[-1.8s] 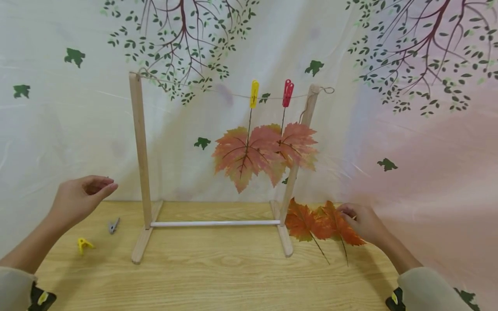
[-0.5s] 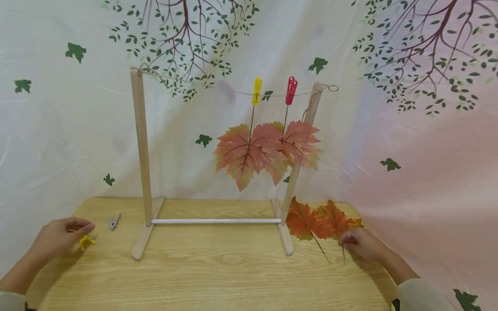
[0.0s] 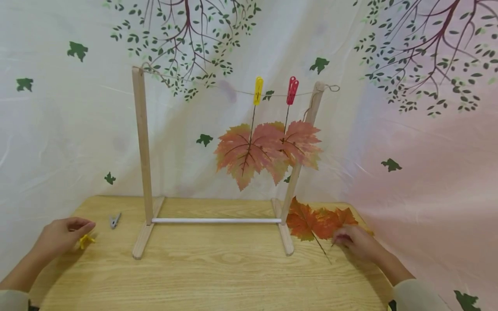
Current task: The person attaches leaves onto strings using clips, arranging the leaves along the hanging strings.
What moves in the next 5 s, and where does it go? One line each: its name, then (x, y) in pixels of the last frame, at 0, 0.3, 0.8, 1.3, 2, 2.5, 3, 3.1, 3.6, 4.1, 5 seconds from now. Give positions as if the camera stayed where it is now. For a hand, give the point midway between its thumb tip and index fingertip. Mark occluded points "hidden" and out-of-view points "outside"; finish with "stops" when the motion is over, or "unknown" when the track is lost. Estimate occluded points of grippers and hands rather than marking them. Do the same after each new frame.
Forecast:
yellow clothespin: (86, 240) (83, 241) (82, 242) (86, 236) (88, 238) (89, 238) (88, 236) (88, 235) (93, 224) (105, 210) (134, 190)
orange maple leaf: (342, 220) (339, 220) (336, 221) (339, 220) (347, 225) (359, 222) (357, 218) (354, 219) (338, 227) (312, 231) (267, 226)
left hand: (92, 223) (91, 224) (89, 228) (94, 230) (89, 238) (88, 241) (86, 237) (86, 235) (93, 221) (107, 204) (136, 188)
right hand: (334, 240) (333, 234) (331, 225) (332, 219) (335, 210) (341, 199) (341, 191) (339, 192) (318, 201) (293, 207) (250, 205)

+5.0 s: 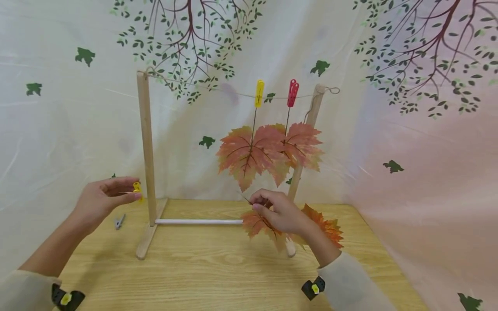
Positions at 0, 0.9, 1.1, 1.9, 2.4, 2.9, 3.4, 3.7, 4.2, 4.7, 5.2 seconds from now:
yellow clothespin: (138, 191) (162, 170) (165, 164) (172, 132) (183, 103) (197, 84) (208, 78) (211, 77) (217, 79) stops
orange maple leaf: (268, 226) (233, 216) (228, 209) (214, 167) (217, 159) (216, 158) (220, 159) stops
left hand: (140, 188) (165, 169) (167, 163) (176, 128) (186, 96) (201, 75) (212, 67) (214, 65) (221, 68) (219, 63) (220, 67)
right hand: (251, 206) (223, 190) (220, 181) (215, 133) (219, 125) stops

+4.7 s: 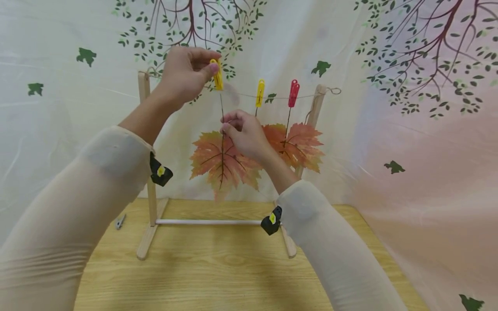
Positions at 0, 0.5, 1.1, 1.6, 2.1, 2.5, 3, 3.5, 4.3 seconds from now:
yellow clothespin: (218, 75) (218, 78) (220, 85) (222, 86) (222, 87) (223, 86) (224, 88) stops
left hand: (220, 63) (221, 68) (223, 73) (225, 74) (225, 74) (226, 74) (227, 77) (227, 80) (215, 76)

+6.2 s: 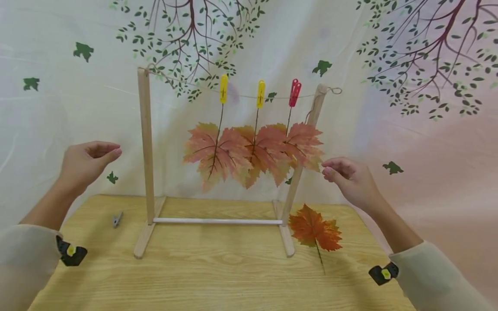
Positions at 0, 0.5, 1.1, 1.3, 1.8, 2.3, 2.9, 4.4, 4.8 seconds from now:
gray clothespin: (117, 220) (117, 220) (117, 220) (117, 220) (119, 218) (117, 221) (117, 221) (126, 211) (128, 204)
orange maple leaf: (314, 229) (314, 229) (314, 229) (314, 229) (312, 227) (313, 229) (316, 229) (311, 240) (313, 253)
left hand: (122, 150) (121, 178) (123, 201) (122, 206) (123, 211) (124, 215) (124, 216) (132, 206) (133, 198)
right hand: (324, 169) (325, 196) (318, 237) (318, 247) (316, 257) (316, 265) (315, 260) (297, 249) (289, 243)

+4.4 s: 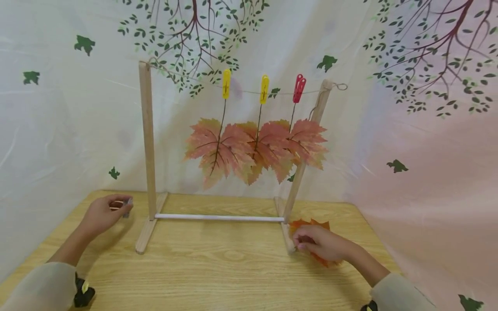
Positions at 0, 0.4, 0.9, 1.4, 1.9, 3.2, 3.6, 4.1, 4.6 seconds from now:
gray clothespin: (128, 207) (129, 200) (127, 197) (123, 181) (139, 162) (167, 88) (163, 64) (175, 61) (190, 63)
orange maple leaf: (313, 238) (315, 251) (303, 255) (275, 243) (250, 233) (203, 188) (196, 174) (195, 163) (193, 158)
left hand: (134, 202) (135, 193) (132, 188) (128, 176) (144, 159) (173, 83) (170, 55) (182, 51) (196, 51)
right hand: (299, 247) (290, 241) (275, 232) (255, 217) (236, 201) (200, 144) (193, 127) (195, 116) (195, 110)

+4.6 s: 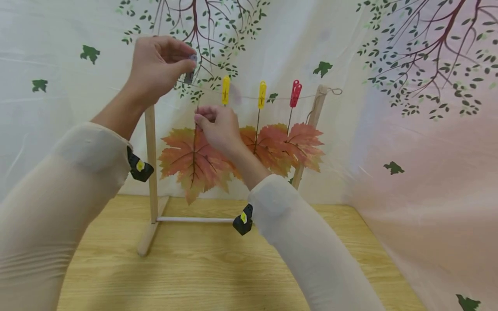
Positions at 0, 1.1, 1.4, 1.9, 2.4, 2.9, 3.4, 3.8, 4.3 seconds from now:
gray clothespin: (191, 70) (205, 82) (204, 82) (202, 84) stops
orange maple leaf: (194, 161) (199, 157) (197, 156) (193, 153) (192, 151) (190, 151) (193, 149) (197, 152) (196, 151)
left hand: (197, 59) (210, 71) (208, 72) (207, 72) (207, 74) (208, 74) (209, 76) (206, 76) (189, 77)
right hand: (196, 115) (201, 108) (201, 106) (200, 104) (200, 103) (200, 105) (203, 111) (206, 117) (219, 129)

